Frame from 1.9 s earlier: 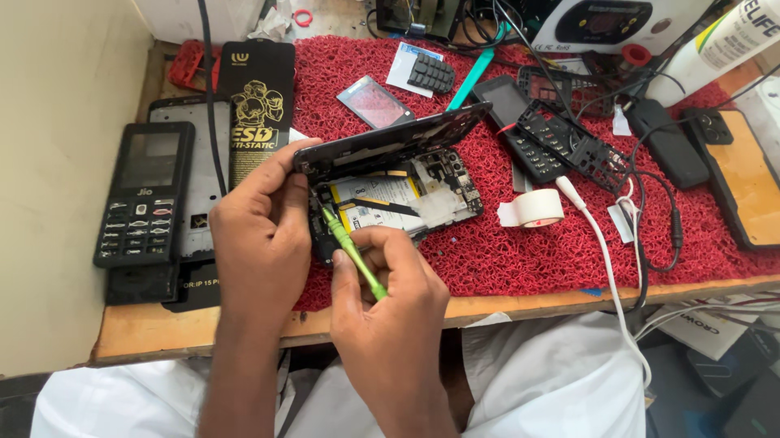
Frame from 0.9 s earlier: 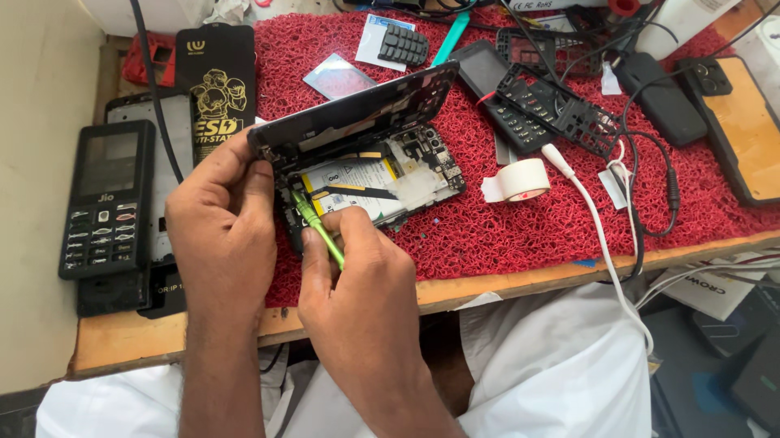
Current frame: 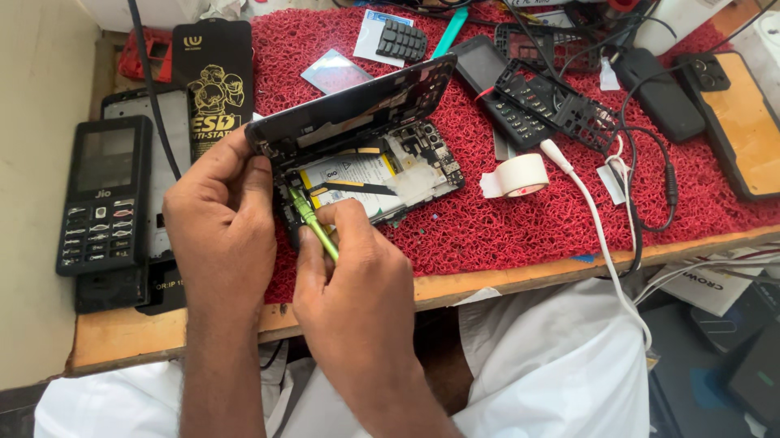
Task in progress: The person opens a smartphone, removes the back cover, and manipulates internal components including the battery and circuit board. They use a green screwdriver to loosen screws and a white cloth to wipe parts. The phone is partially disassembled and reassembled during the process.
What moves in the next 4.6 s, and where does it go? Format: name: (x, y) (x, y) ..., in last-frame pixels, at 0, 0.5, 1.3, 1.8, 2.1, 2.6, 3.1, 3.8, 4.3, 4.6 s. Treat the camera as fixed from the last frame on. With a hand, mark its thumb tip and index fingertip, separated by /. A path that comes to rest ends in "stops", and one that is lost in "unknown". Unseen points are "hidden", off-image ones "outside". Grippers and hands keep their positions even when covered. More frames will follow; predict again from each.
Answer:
green screwdriver: (317, 226) (306, 232) (296, 219) (307, 228) (317, 254) (310, 249) (306, 244) stops
left hand: (263, 159)/(274, 127) (259, 158)/(267, 123) (255, 161)/(260, 123) (253, 160)/(255, 122) (251, 156)/(254, 120) (253, 163)/(254, 126) (254, 164)/(256, 130) stops
right hand: (302, 228)/(320, 221) (288, 218)/(295, 217) (284, 221)/(302, 223) (299, 226)/(320, 193) (303, 262)/(321, 249) (298, 254)/(317, 245) (292, 245)/(310, 234) (292, 241)/(311, 232) stops

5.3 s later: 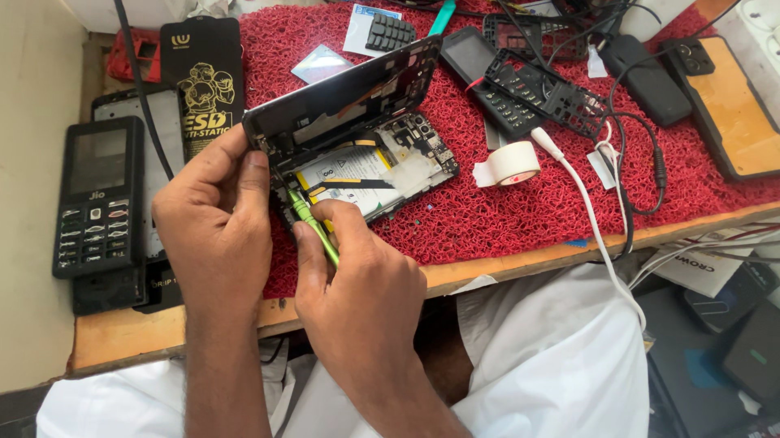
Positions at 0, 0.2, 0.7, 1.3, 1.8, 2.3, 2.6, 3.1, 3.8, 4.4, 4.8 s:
green screwdriver: (314, 225) (315, 219) (304, 213) (313, 213) (323, 220) (319, 220) (319, 219) (308, 209) (318, 222) (312, 209) (314, 207)
right hand: (300, 227)/(318, 215) (299, 216)/(319, 214) (290, 214)/(310, 220) (326, 214)/(334, 187) (317, 230)/(327, 216) (313, 229)/(324, 215) (314, 228)/(325, 214) (313, 205)/(320, 186) (303, 220)/(313, 193) (314, 214)/(326, 184) (317, 214)/(324, 179)

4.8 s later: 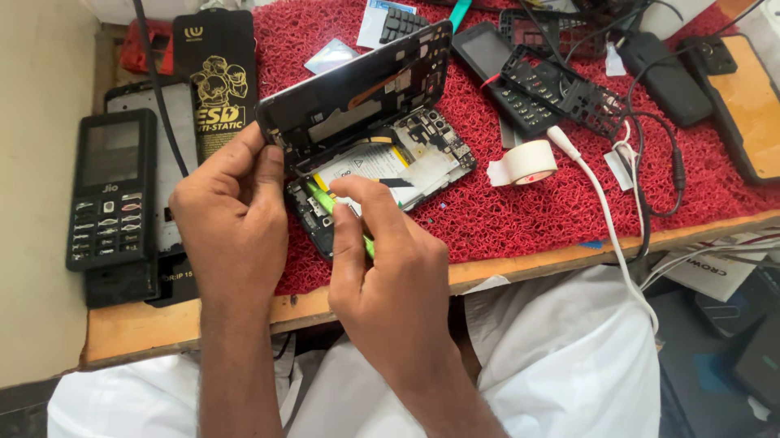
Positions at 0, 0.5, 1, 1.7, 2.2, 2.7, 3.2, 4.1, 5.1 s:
dark smartphone back cover: (356, 94) (360, 96) (363, 96) (362, 94) (363, 94) (367, 96) (376, 100) (386, 94) (384, 88)
green screwdriver: (333, 208) (345, 216) (336, 204) (352, 217) (351, 202) (379, 197) (373, 160) (313, 159) (310, 152)
left hand: (275, 147)/(270, 117) (277, 146)/(272, 114) (279, 144)/(271, 111) (281, 145)/(275, 109) (282, 145)/(283, 108) (282, 147)/(279, 109) (285, 148)/(281, 112) (281, 153)/(279, 107) (279, 145)/(280, 102)
right hand: (335, 215)/(343, 180) (330, 215)/(352, 165) (333, 210)/(343, 176) (358, 228)/(360, 213) (341, 205)/(353, 205) (374, 200)/(383, 193) (369, 185)/(373, 137) (323, 150)/(318, 127) (321, 151)/(320, 133)

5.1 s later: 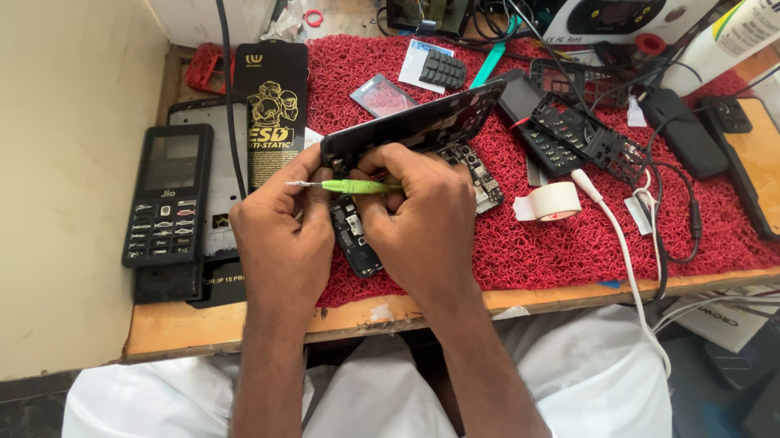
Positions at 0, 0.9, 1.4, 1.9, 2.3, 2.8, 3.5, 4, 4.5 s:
dark smartphone back cover: (413, 124) (399, 112) (409, 106) stops
opened smartphone body with battery: (413, 208) (413, 208) (413, 208) (424, 157) (418, 189) (415, 200) (424, 177) (450, 162) (454, 178)
green screwdriver: (351, 186) (561, 224) (536, 226) (487, 140) (480, 160) (470, 158) (524, 121) (733, 176) (722, 184)
left hand: (321, 176)/(327, 137) (322, 126)/(325, 102) (348, 129)/(330, 105) (360, 200)/(357, 147) (348, 246)/(347, 216) (349, 259)/(351, 237) (353, 203)/(366, 174) (453, 218)/(440, 124) (444, 218)/(448, 134)
right hand: (361, 185)/(363, 170) (532, 207)/(539, 193) (527, 211)/(534, 193) (512, 130)/(492, 114) (487, 147)/(462, 122) (474, 149)/(444, 128) (545, 124)/(511, 99) (741, 194)/(755, 164) (732, 188)/(746, 176)

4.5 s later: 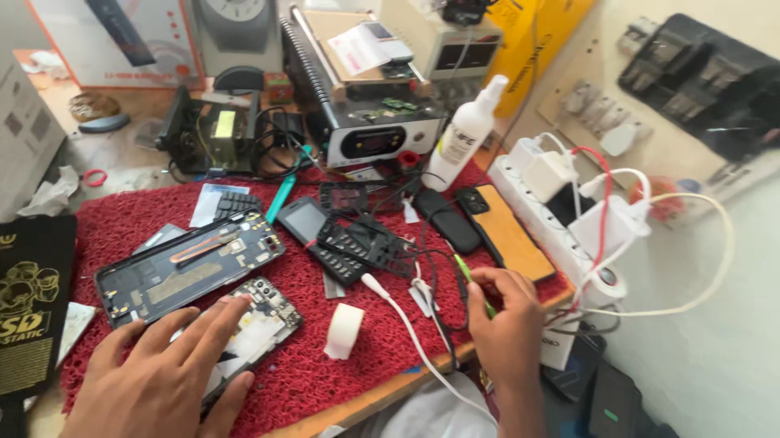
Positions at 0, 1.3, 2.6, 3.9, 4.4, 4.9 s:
opened smartphone body with battery: (241, 338) (247, 364) outside hidden hidden hidden
green screwdriver: (470, 280) (495, 320) stops
red charging cable with white plug: (604, 225) (604, 225) (604, 225) (502, 434) outside outside
left hand: (247, 376)/(234, 291) (277, 409)/(235, 313) outside/(72, 397) unknown
right hand: (475, 283)/(480, 272) outside outside (500, 427)/(498, 410) outside outside

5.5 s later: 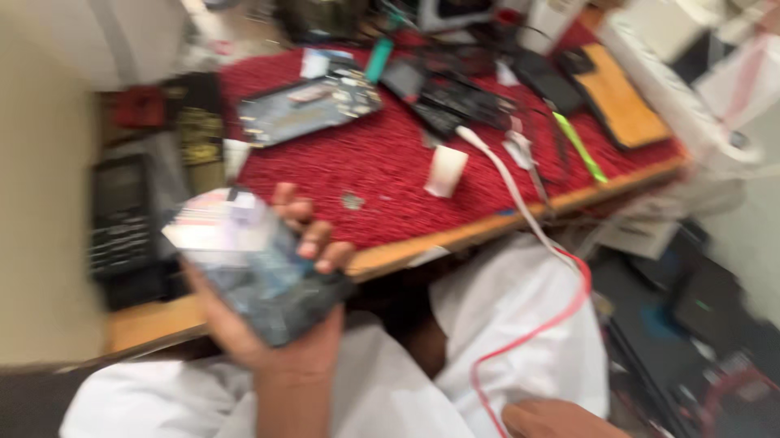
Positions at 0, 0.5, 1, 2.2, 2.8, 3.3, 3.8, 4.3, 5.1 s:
opened smartphone body with battery: (258, 265) (261, 260) (239, 264) (360, 174) (350, 198) (397, 175) (394, 159) (388, 155) (378, 156)
red charging cable with white plug: (536, 331) (479, 280) (452, 289) (515, 226) (474, 227) (516, 206) (511, 186) (510, 186) (493, 187)
left hand: (172, 254)/(280, 194) (161, 254)/(284, 188) (142, 261)/(253, 198) (394, 185)/(315, 177) (318, 273)/(307, 221) (427, 242)/(413, 202) (426, 218)/(426, 200) (422, 213)/(424, 213) (416, 207)/(424, 209)
right hand: (530, 429)/(514, 418) (374, 343)/(379, 317) (349, 327)/(351, 297) (421, 302)/(414, 291) (394, 303)/(398, 289) (460, 265)/(459, 247) (447, 252)/(452, 231) (451, 245)/(457, 222) (450, 236)/(456, 215)

